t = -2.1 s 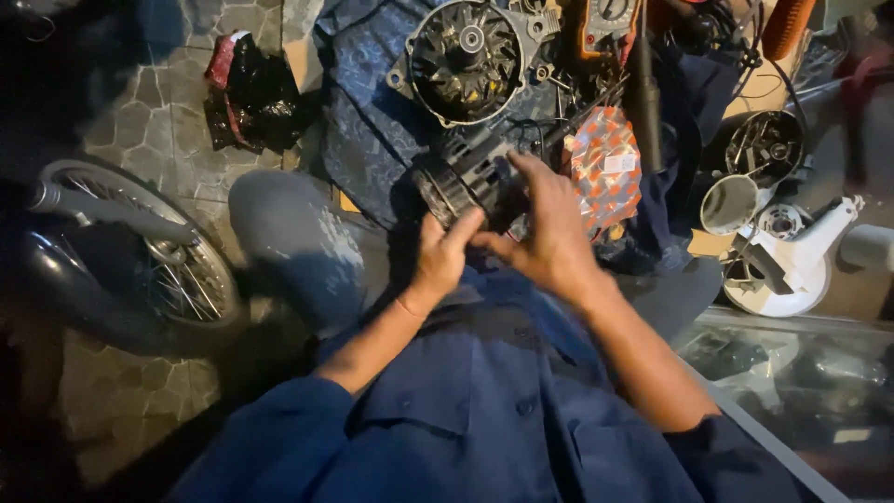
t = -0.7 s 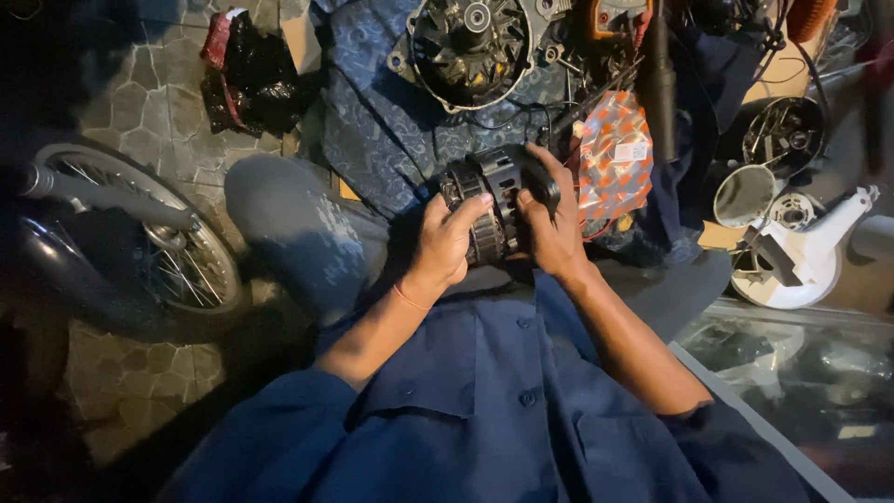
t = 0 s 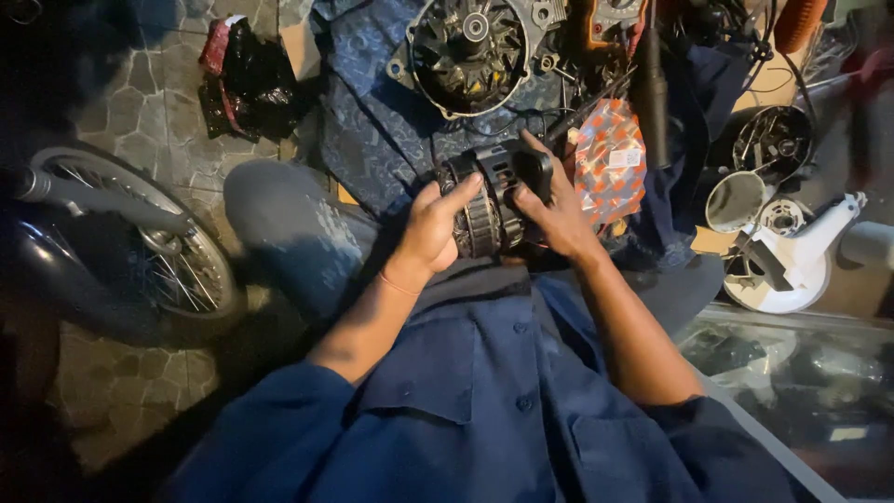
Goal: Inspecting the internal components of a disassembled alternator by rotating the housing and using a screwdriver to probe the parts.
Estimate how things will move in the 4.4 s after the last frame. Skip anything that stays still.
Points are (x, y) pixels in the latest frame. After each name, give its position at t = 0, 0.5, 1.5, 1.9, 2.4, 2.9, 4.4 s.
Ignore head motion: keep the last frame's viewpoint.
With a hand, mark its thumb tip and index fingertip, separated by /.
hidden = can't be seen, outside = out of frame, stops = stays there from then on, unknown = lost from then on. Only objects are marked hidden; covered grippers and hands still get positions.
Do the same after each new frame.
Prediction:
left hand: (487, 175)/(478, 177) (489, 199)/(477, 189) (487, 203)/(477, 191) (487, 212)/(476, 198) (521, 245)/(500, 209) (546, 252)/(540, 219) (464, 215)/(436, 149)
right hand: (514, 190)/(527, 134) (507, 211)/(514, 130) (514, 181)/(514, 146) (517, 190)/(519, 148) (545, 171)/(509, 159) (546, 180)/(515, 150) (522, 225)/(524, 147)

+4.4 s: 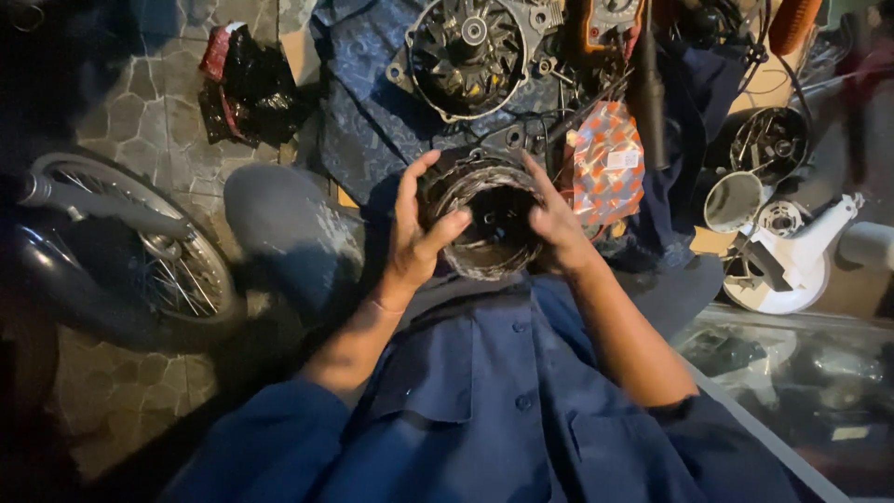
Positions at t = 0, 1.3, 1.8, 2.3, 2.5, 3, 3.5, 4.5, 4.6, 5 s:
black alternator housing with stator: (483, 212) (479, 198) (478, 190) (487, 195) (494, 190) (488, 185) (484, 179) (474, 196) (478, 202) (483, 208)
left hand: (465, 217)/(437, 151) (437, 138)/(480, 176) (491, 210)/(444, 184) (474, 147)/(441, 166) (510, 196)/(462, 165) (494, 180)/(480, 169) (485, 164)/(446, 162) (421, 203)/(436, 148) (423, 205)/(444, 150) (438, 186)/(457, 148)
right hand: (523, 227)/(524, 149) (531, 165)/(504, 150) (526, 164)/(523, 177) (522, 187)/(521, 169) (523, 174)/(523, 166) (501, 182)/(509, 174) (487, 176)/(500, 170) (515, 177)/(527, 138) (519, 184)/(521, 152) (525, 197)/(524, 169)

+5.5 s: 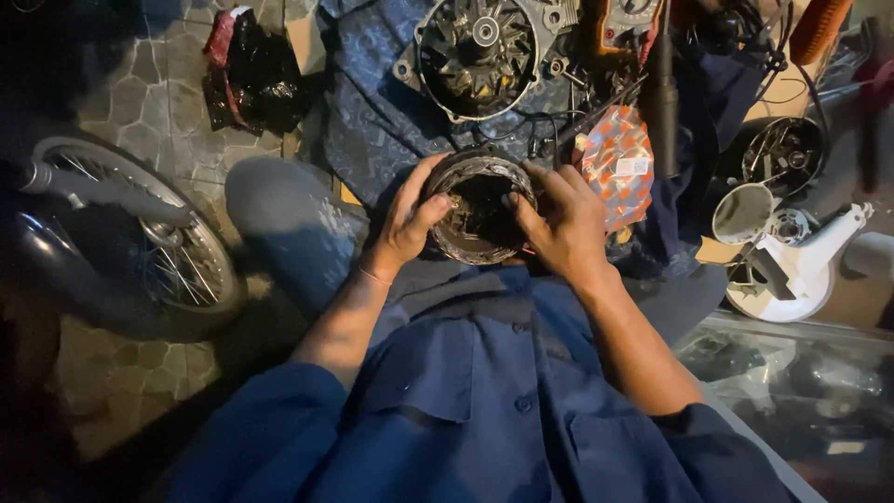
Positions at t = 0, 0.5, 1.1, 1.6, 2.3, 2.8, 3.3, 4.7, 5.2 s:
black alternator housing with stator: (479, 205) (472, 196) (483, 207) (499, 196) (499, 185) (496, 191) (486, 183) (496, 197) (482, 195)
left hand: (451, 202)/(452, 154) (431, 174)/(437, 158) (456, 187)/(461, 154) (514, 252)/(497, 160) (519, 232)/(503, 139) (514, 221)/(497, 137) (504, 223)/(446, 167) (449, 192)/(445, 167) (423, 184)/(431, 166)
right hand: (513, 196)/(521, 169) (526, 191)/(519, 150) (526, 215)/(514, 157) (554, 214)/(526, 149) (548, 175)/(531, 141) (548, 168)/(532, 139) (499, 206)/(509, 188) (477, 258)/(500, 230) (520, 227)/(543, 158)

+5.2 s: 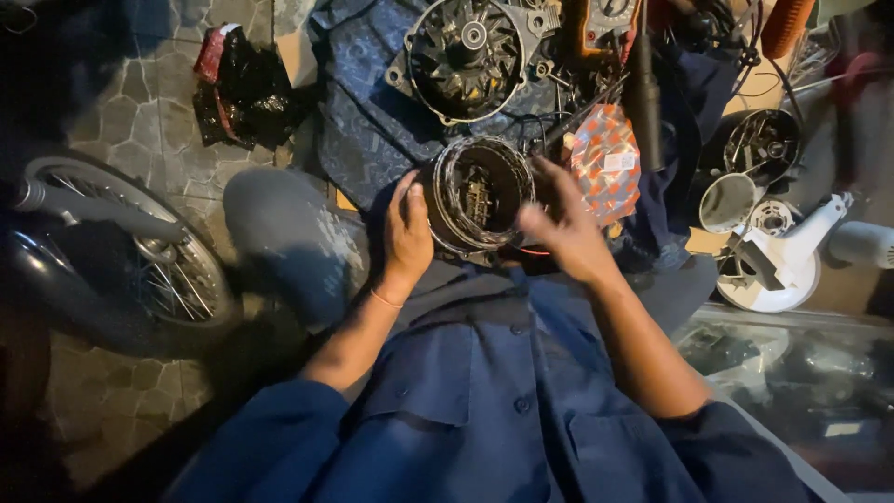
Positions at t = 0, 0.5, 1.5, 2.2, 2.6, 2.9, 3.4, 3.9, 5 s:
black alternator housing with stator: (478, 196) (474, 193) (473, 196) (478, 208) (491, 204) (488, 218) (472, 220) (473, 210) (485, 211)
left hand: (420, 187)/(426, 170) (416, 182)/(427, 171) (426, 221)/(424, 198) (434, 189)/(440, 164) (469, 189)/(450, 177) (460, 198)/(443, 184) (464, 230)/(424, 187) (451, 219)/(443, 164) (460, 183)/(455, 155)
right hand: (516, 225)/(536, 158) (469, 255)/(488, 218) (522, 201)/(506, 178) (512, 214)/(488, 141) (511, 183)/(507, 128) (501, 234)/(534, 194) (509, 244)/(518, 186) (503, 233)/(512, 187) (526, 227)/(522, 195)

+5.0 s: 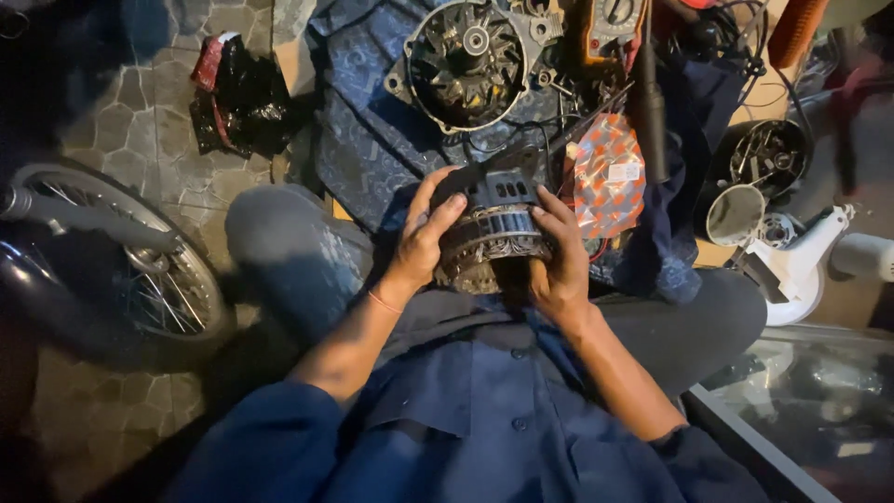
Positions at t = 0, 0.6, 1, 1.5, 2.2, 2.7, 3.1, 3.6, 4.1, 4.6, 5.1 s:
black alternator housing with stator: (493, 226) (500, 210) (496, 214) (497, 206) (504, 204) (517, 202) (496, 229) (507, 224) (504, 217) (502, 212) (496, 215)
left hand: (469, 198)/(463, 170) (513, 207)/(484, 164) (482, 191)/(466, 170) (475, 170)/(467, 170) (467, 171)/(462, 166) (475, 210)/(478, 189) (427, 179)/(479, 180) (444, 180)/(484, 184) (437, 171)/(484, 179) (444, 183)/(482, 187) (475, 200)/(477, 190)
right hand: (534, 243)/(531, 210) (526, 238)/(553, 202) (536, 221)/(540, 184) (456, 258)/(532, 182) (475, 264)/(525, 188) (498, 244)/(578, 164) (512, 254)/(551, 182) (545, 224)/(557, 182) (546, 218)/(555, 176) (559, 202)/(548, 170) (522, 211)/(544, 157)

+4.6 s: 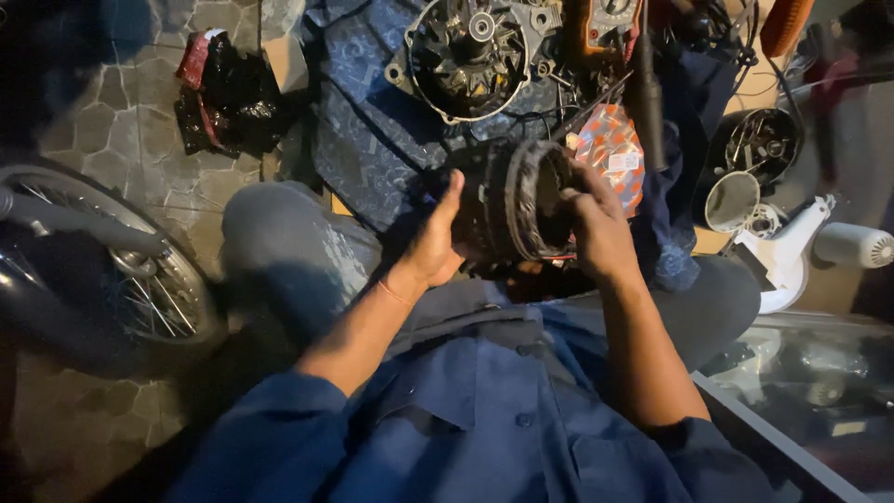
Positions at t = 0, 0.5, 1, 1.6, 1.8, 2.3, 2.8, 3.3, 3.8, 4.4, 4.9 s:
black alternator housing with stator: (511, 201) (506, 204) (504, 202) (502, 204) (498, 206) (497, 209) (496, 214) (491, 226) (490, 222) (483, 212) (484, 211)
left hand: (452, 172)/(489, 177) (486, 189)/(484, 179) (474, 188)/(474, 186) (461, 198)/(469, 187) (453, 185)/(472, 190) (453, 231)/(454, 191) (487, 217)/(465, 191) (482, 252)/(461, 184) (475, 247)/(452, 183) (472, 228)/(454, 184) (476, 222)/(454, 184)
right hand: (569, 189)/(558, 157) (534, 199)/(554, 144) (519, 201)/(554, 146) (493, 223)/(556, 153) (471, 232)/(550, 153) (444, 249)/(530, 165) (555, 161)/(543, 140) (555, 181)/(540, 169) (540, 160)/(534, 147) (531, 159)/(525, 151) (526, 155)/(522, 153)

